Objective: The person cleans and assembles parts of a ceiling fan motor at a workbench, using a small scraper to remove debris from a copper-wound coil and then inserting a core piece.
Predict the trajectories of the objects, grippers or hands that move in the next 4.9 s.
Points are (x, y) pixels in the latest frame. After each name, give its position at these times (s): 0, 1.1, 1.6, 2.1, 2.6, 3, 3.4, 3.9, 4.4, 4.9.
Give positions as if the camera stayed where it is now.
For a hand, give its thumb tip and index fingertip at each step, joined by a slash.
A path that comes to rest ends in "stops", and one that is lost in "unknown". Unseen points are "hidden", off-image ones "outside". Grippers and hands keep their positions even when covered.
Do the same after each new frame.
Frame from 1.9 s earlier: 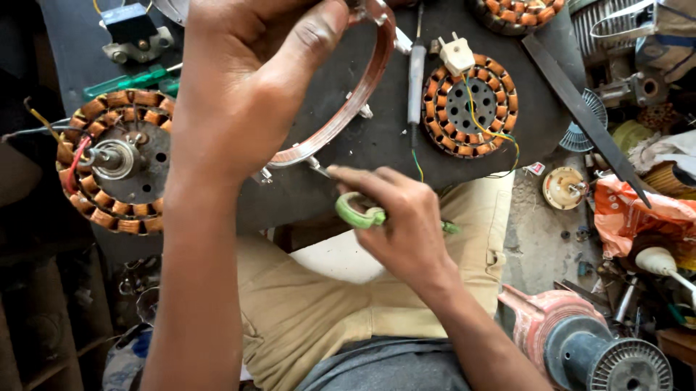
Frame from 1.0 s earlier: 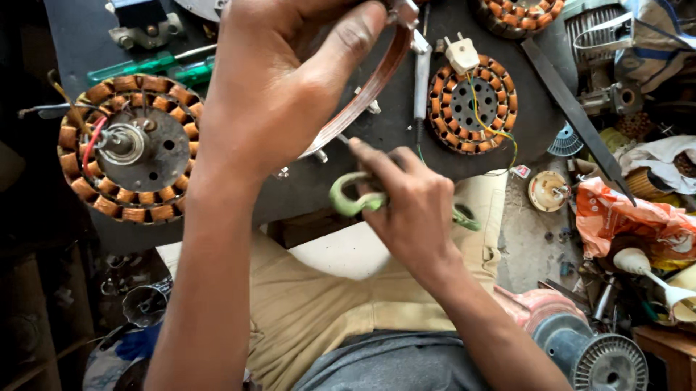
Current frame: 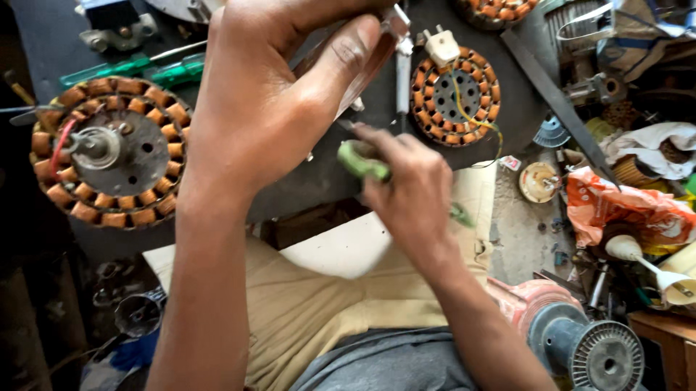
copper-coloured metal rotor ring: (350, 71) (311, 131) (277, 117) (284, 86) (388, 90) (393, 86) (397, 83) (383, 90) (337, 70) (341, 66)
green-handled scissors: (400, 179) (439, 74) (388, 38) stops
folded brown sandpaper: hidden hidden hidden hidden (450, 127) (438, 157) (446, 172) (422, 165) (373, 176) (326, 187)
left hand: (361, 26)/(378, 23) (260, 205)/(260, 169) (256, 174)/(257, 122) (259, 144)/(265, 72) (406, 70)/(421, 8) (399, 77)/(406, 27) (403, 78)/(414, 39) (375, 78)/(387, 50) (311, 85)/(335, 37) (317, 64)/(342, 28)
right hand: (374, 170)/(355, 124) (430, 16)/outside outside (448, 4)/outside (454, 158)/(448, 132) (434, 185)/(428, 160) (442, 197)/(435, 169) (385, 189)/(404, 160) (310, 173)/(310, 145) (312, 186)/(296, 169)

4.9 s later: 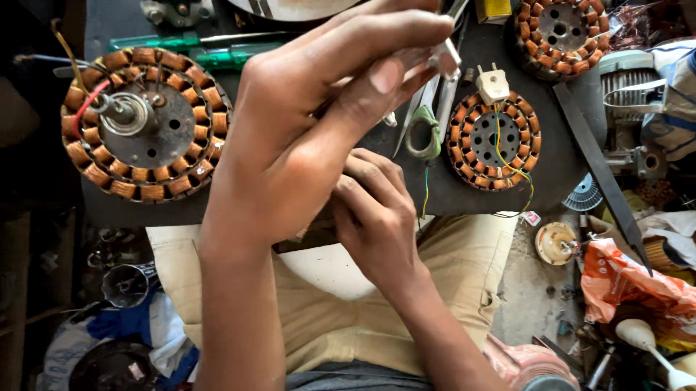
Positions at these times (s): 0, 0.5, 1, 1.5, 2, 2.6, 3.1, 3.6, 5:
copper-coloured metal rotor ring: (408, 81) (350, 96) (343, 82) (339, 72) (340, 57) (351, 69) (341, 89) (341, 90) (386, 89)
folded brown sandpaper: (352, 195) (304, 196) (307, 202) (310, 208) (306, 218) (301, 231) (295, 238) (304, 228) (340, 221)
left hand: (386, 75)/(418, 46) (297, 102)/(339, 77) (283, 105)/(330, 86) (285, 115)/(328, 96) (296, 111)/(337, 90) (283, 116)/(326, 95) (268, 143)/(314, 112) (271, 147)/(312, 113) (326, 139)/(356, 118)
right hand: (337, 191)/(327, 171) (338, 189)/(324, 172) (322, 181)/(310, 166) (336, 182)/(320, 170) (321, 198)/(314, 183) (319, 215)/(299, 197) (318, 216)/(300, 191) (318, 210)/(306, 182) (355, 195)/(338, 171)

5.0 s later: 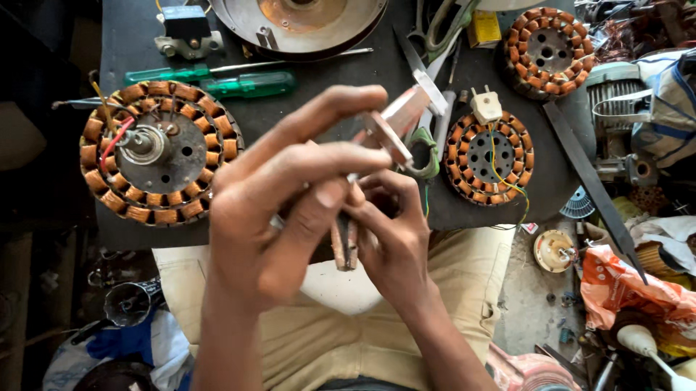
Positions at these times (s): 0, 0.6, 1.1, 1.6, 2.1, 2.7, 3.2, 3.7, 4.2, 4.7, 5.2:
copper-coloured metal rotor ring: (389, 128) (371, 140) (362, 162) (348, 171) (334, 150) (336, 130) (372, 107) (382, 108) (380, 108) (390, 104) (391, 108)
folded brown sandpaper: (346, 241) (352, 224) (374, 218) (366, 180) (364, 189) (360, 157) (359, 185) (373, 175) (342, 211) (349, 218) (369, 220)
left hand: (337, 173)/(364, 153) (325, 183)/(354, 167) (329, 243)/(349, 216) (323, 269)/(305, 232) (315, 218)/(297, 173) (300, 160)/(302, 121) (351, 94)/(370, 70) (384, 61)/(412, 45) (380, 81)/(407, 69) (384, 90)/(408, 77) (388, 100)/(410, 84)
right hand: (359, 215)/(343, 194) (343, 210)/(356, 185) (347, 200)/(348, 178) (339, 168)/(358, 164) (337, 174)/(355, 181) (352, 148)/(363, 155) (352, 173)/(352, 169) (357, 168)/(367, 169) (343, 184)/(355, 180) (352, 192)/(367, 169) (410, 217)/(410, 177)

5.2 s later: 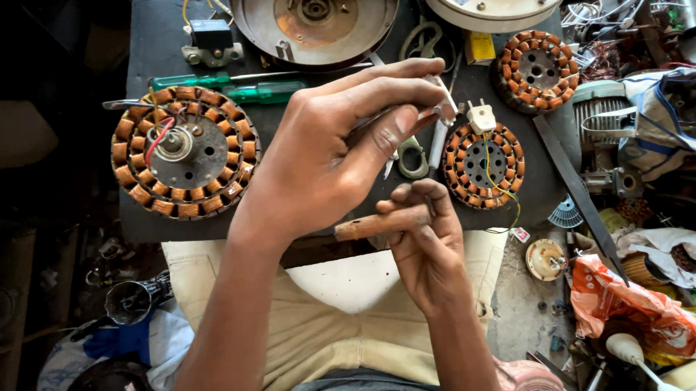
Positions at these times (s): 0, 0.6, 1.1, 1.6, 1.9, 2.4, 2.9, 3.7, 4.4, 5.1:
copper-coloured metal rotor ring: (411, 122) (411, 124) (403, 126) (405, 125) (391, 125) (395, 121) (389, 123) (380, 123) (369, 120) (381, 122)
folded brown sandpaper: (381, 224) (375, 198) (375, 185) (376, 172) (374, 172) (381, 162) (359, 167) (361, 172) (355, 164) (366, 167)
left hand: (409, 114)/(429, 101) (410, 121)/(432, 101) (403, 109)/(430, 88) (407, 84)/(440, 68) (400, 65)/(427, 54) (395, 56)/(415, 57) (384, 61)/(404, 60) (378, 53)/(402, 58) (382, 44)/(411, 46) (391, 46)/(414, 49)
right hand: (420, 222)/(420, 185) (389, 207)/(378, 190) (346, 202)/(348, 184) (348, 204)/(360, 178) (366, 196)/(366, 175) (358, 192)/(360, 170) (343, 200)/(345, 176) (367, 202)/(355, 177) (372, 196)/(354, 169) (388, 209)/(365, 171)

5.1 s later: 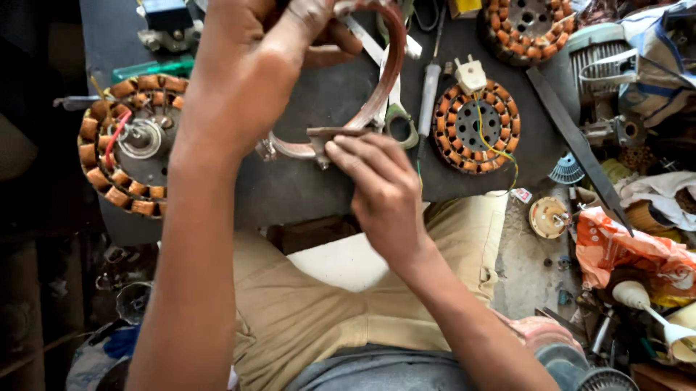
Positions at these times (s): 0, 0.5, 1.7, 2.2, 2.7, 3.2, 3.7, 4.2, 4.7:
copper-coloured metal rotor ring: (332, 80) (346, 79) (339, 75) (331, 77) (330, 78) (356, 102) (369, 107) (373, 86) (371, 99)
folded brown sandpaper: (333, 137) (315, 138) (346, 126) (334, 133) (339, 125) (356, 133) (420, 124) (357, 153) (337, 153)
left hand: outside outside outside outside outside (389, 113)/(319, 6) (365, 128)/(349, 64) (410, 82)/(395, 4) (388, 67)/(386, 47)
right hand: (364, 178)/(331, 141) (343, 183)/(312, 146) (375, 167)/(342, 139) (358, 171)/(331, 144) (362, 169)/(340, 140) (369, 167)/(348, 143) (438, 145)/(442, 136) (359, 179)/(349, 154) (351, 178)/(336, 158)

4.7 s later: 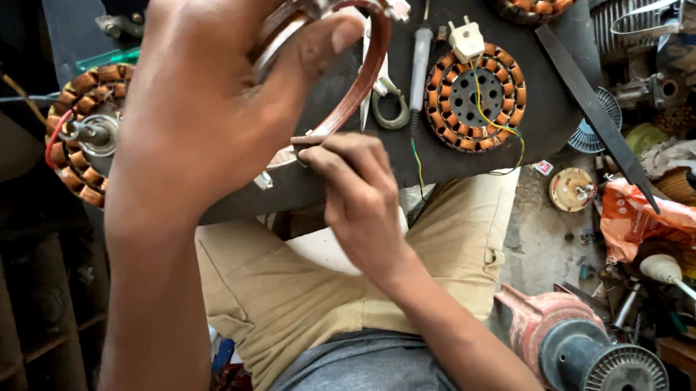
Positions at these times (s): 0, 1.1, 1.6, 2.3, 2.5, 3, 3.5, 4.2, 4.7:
copper-coloured metal rotor ring: (315, 81) (284, 86) (296, 84) (298, 97) (307, 88) (329, 79) (332, 74) (344, 67) (336, 70)
folded brown sandpaper: (309, 142) (283, 153) (288, 159) (286, 164) (268, 161) (294, 150) (324, 138) (306, 140) (308, 141)
left hand: (330, 40)/(328, 13) (290, 41)/(266, 6) (289, 68)/(293, 22) (292, 59)/(279, 25) (304, 70)/(284, 31) (335, 65)/(323, 21) (354, 25)/outside (383, 25)/outside (372, 35)/outside
right hand: (327, 168)/(305, 148) (313, 191)/(282, 162) (311, 186)/(278, 162) (308, 194)/(284, 166) (302, 199)/(272, 170) (316, 191)/(286, 159) (343, 177)/(318, 142) (324, 182)/(296, 146) (332, 180)/(297, 143)

